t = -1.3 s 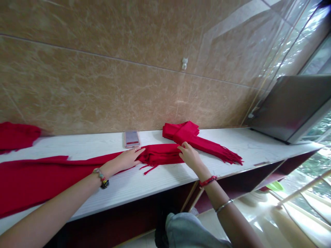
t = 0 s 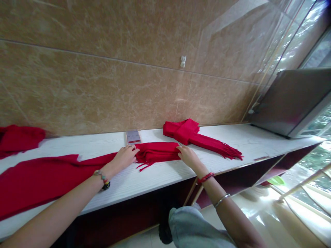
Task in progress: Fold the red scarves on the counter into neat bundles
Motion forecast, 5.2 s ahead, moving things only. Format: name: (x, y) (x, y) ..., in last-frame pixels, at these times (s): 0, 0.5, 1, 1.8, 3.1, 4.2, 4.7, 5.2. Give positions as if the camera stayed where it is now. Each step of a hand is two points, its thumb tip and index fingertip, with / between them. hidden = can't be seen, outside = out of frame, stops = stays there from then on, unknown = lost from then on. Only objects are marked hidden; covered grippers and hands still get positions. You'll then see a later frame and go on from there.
left hand: (135, 153)/(139, 152) (137, 148)/(142, 148) (139, 161)/(145, 154) (127, 156)/(133, 156) (131, 155)/(134, 158) (127, 164)/(134, 167) (135, 159)/(138, 160) (128, 163)/(139, 164)
right hand: (181, 153)/(176, 149) (187, 151)/(179, 148) (182, 154)/(177, 152) (182, 151)/(177, 150) (189, 157)/(185, 159) (191, 158)/(188, 160) (185, 156)/(178, 157) (188, 157)/(183, 160)

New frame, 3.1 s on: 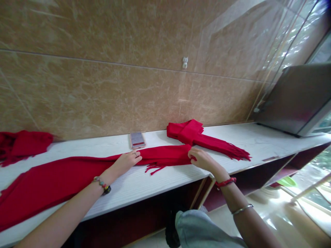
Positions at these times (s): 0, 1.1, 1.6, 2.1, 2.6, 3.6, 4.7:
left hand: (136, 157)/(139, 160) (132, 166)/(140, 169) (140, 161)/(143, 162) (134, 165)/(145, 166) (158, 157)/(163, 155) (164, 165)/(167, 155) (127, 175)/(129, 158)
right hand: (195, 158)/(191, 160) (197, 159)/(194, 161) (190, 157)/(184, 158) (194, 158)/(189, 161) (181, 149)/(178, 146) (183, 159)/(178, 157) (169, 160)/(165, 154)

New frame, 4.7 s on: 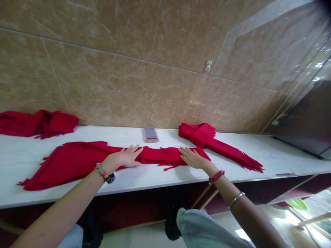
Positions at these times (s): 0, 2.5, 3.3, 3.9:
long red fringed scarf: (115, 150) (104, 162) (109, 160) (110, 161)
left hand: (141, 164)/(143, 149) (50, 159)/(60, 147) (72, 163)/(83, 161) (71, 164)/(88, 158)
right hand: (180, 157)/(176, 151) (150, 164)/(146, 157) (159, 161)/(151, 160) (164, 161)/(154, 159)

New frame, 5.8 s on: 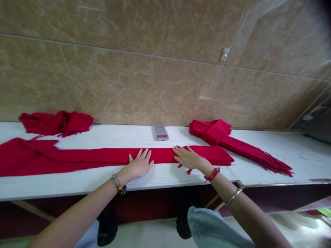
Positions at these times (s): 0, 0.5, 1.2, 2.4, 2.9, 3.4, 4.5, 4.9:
long red fringed scarf: (120, 156) (121, 157) (126, 155) (124, 155) (114, 158) stops
left hand: (153, 161)/(152, 152) (168, 162)/(175, 161) (175, 158)/(180, 154) (117, 165)/(126, 159) (97, 161)/(104, 155) (72, 158)/(89, 154) (86, 165)/(83, 153) (85, 164)/(105, 158)
right hand: (176, 159)/(172, 154) (187, 155)/(181, 149) (189, 155)/(184, 148) (153, 159)/(151, 151) (130, 164)/(127, 159) (137, 160)/(127, 158) (138, 166)/(128, 162) (142, 160)/(130, 159)

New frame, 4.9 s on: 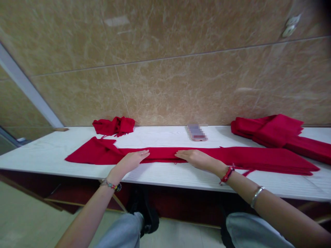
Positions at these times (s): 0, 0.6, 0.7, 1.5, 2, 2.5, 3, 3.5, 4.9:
long red fringed scarf: (158, 155) (157, 155) (157, 154) (161, 153) (162, 153) (163, 153) (161, 151) (164, 152) (161, 154)
left hand: (138, 157)/(151, 154) (136, 160)/(141, 152) (135, 158)/(137, 151) (165, 157)/(168, 149) (171, 155)/(172, 148) (172, 155)/(170, 147) (172, 154)/(169, 147) (221, 163)/(215, 151) (160, 161)/(158, 152)
right hand: (186, 158)/(174, 156) (190, 159)/(177, 155) (190, 160)/(178, 156) (185, 157)/(178, 150) (184, 155)/(178, 147) (212, 159)/(206, 156) (261, 157)/(250, 153) (235, 155)/(225, 146) (174, 158)/(170, 149)

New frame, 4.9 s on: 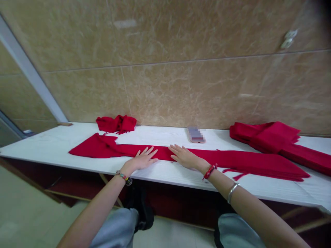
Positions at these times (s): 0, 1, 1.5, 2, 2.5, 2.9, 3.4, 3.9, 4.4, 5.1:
long red fringed scarf: (159, 153) (152, 152) (154, 153) (155, 152) (154, 153) (155, 152) (155, 153) (155, 153) (155, 154) (150, 154)
left hand: (158, 159)/(157, 151) (116, 148)/(124, 144) (109, 155)/(122, 149) (118, 152)/(129, 148) (120, 157)/(131, 155) (144, 159)/(149, 156) (125, 154)/(133, 153) (129, 158)/(137, 153) (139, 160)/(144, 157) (108, 144)/(114, 140)
right hand: (172, 157)/(168, 149) (167, 153)/(157, 151) (171, 159)/(161, 154) (169, 161)/(161, 156) (169, 161)/(161, 158) (168, 161)/(161, 157) (172, 158)/(164, 156) (168, 164)/(160, 157) (172, 161)/(165, 152) (160, 156)/(155, 155)

